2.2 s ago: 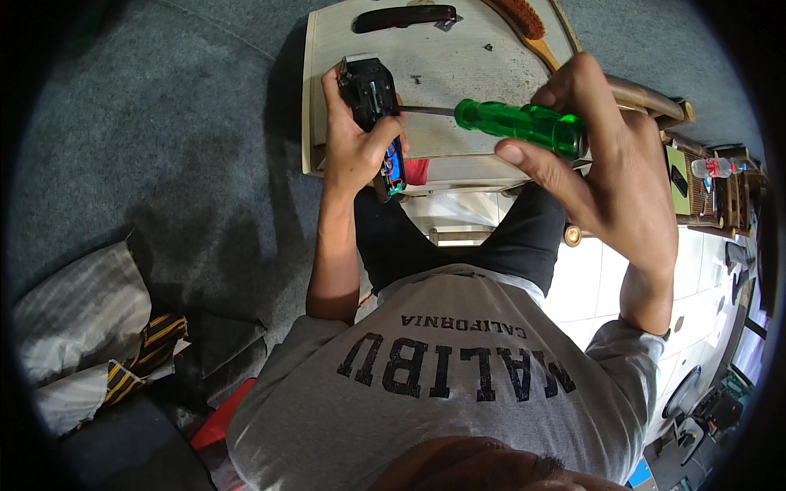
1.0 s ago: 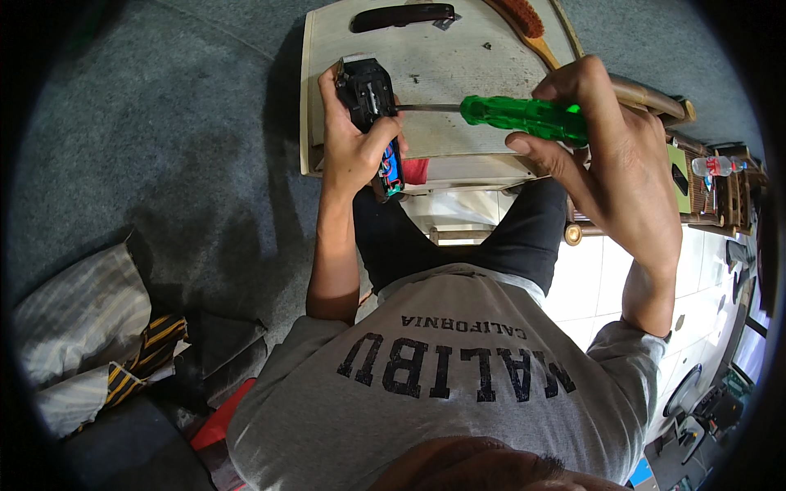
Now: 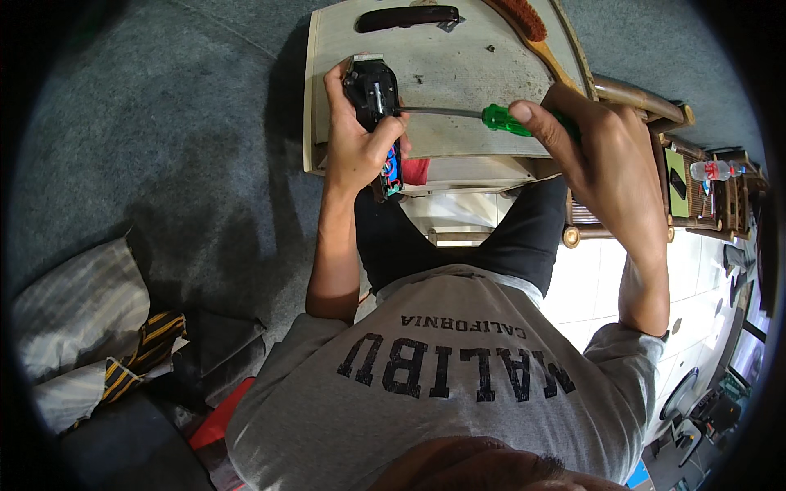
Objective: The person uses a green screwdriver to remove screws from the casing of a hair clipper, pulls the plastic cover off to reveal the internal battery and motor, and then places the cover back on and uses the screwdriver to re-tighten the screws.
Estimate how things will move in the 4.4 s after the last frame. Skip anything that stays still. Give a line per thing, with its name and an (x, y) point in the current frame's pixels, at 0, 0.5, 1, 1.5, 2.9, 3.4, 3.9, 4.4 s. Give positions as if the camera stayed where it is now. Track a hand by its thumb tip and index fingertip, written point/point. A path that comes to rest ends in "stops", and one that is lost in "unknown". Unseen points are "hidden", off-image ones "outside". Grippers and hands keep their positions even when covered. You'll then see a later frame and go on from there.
green-handled screwdriver: (499, 118) (502, 61) (434, 86) (434, 80) (423, 106) (422, 114) (422, 104) (414, 94)
black hair clipper with exposed blue battery: (381, 126) (365, 126) (357, 124) (355, 122) (382, 122) (381, 121) stops
left hand: (395, 119)/(361, 61) (374, 95)/(355, 80) (356, 90)/(365, 95) (349, 93)/(358, 90) (369, 101)/(362, 59) (368, 96)/(362, 56) (367, 99)/(363, 55) (376, 117)/(362, 56)
right hand: (516, 129)/(549, 113) (493, 90)/(510, 62) (438, 89)/(428, 70) (441, 81)/(433, 62) (407, 104)/(396, 86) (410, 115)/(396, 91) (399, 107)/(401, 88) (381, 107)/(407, 95)

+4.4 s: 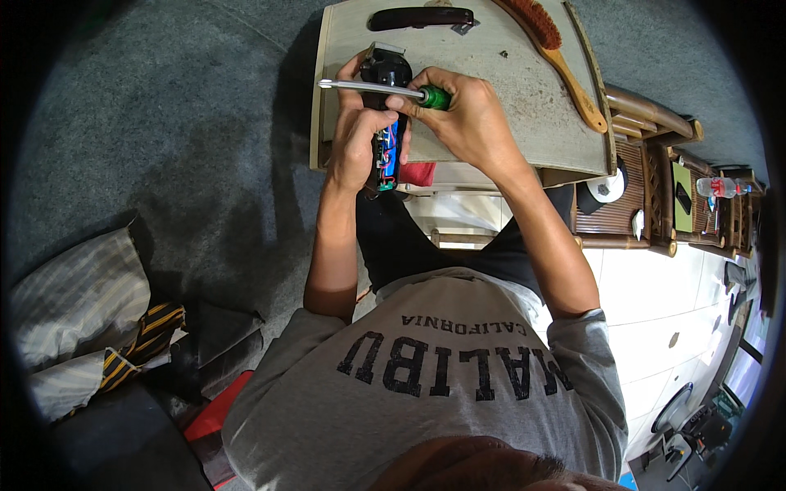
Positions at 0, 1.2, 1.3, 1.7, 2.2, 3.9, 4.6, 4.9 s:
green-handled screwdriver: (425, 96) (440, 90) (463, 72) (519, 120) (509, 125) (516, 101) (494, 112) (504, 117)
left hand: (385, 117)/(374, 54) (388, 113)/(380, 58) (388, 111)/(381, 58) (391, 111)/(379, 54) (392, 113)/(380, 56) (373, 106)/(379, 63) (373, 114)/(386, 63) (390, 117)/(385, 61)
right hand: (391, 107)/(418, 96) (400, 99)/(421, 100) (414, 81)/(432, 76) (525, 132)/(528, 111) (522, 142)/(520, 115) (553, 119)/(555, 89) (533, 135)/(536, 103) (532, 138)/(550, 114)

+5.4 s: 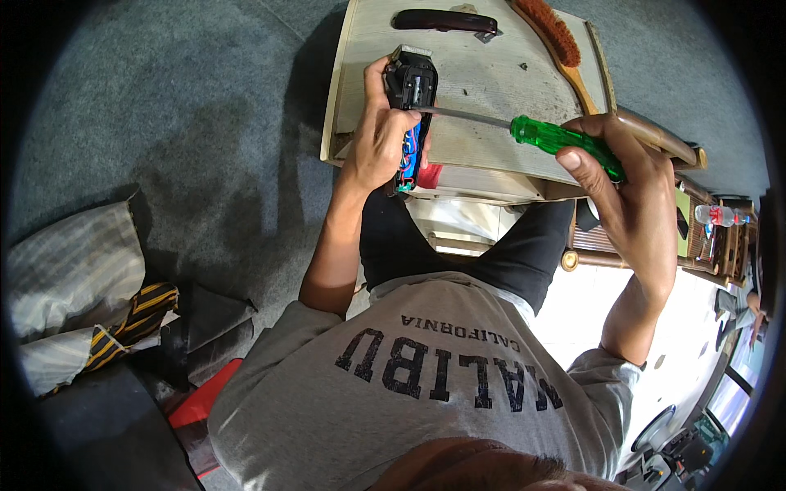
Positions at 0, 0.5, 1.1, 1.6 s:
green-handled screwdriver: (528, 130) (531, 132) (530, 158) (528, 170)
right hand: (558, 163)/(580, 136) (561, 163)/(595, 134) (559, 169)/(591, 159) (554, 192)/(585, 168)

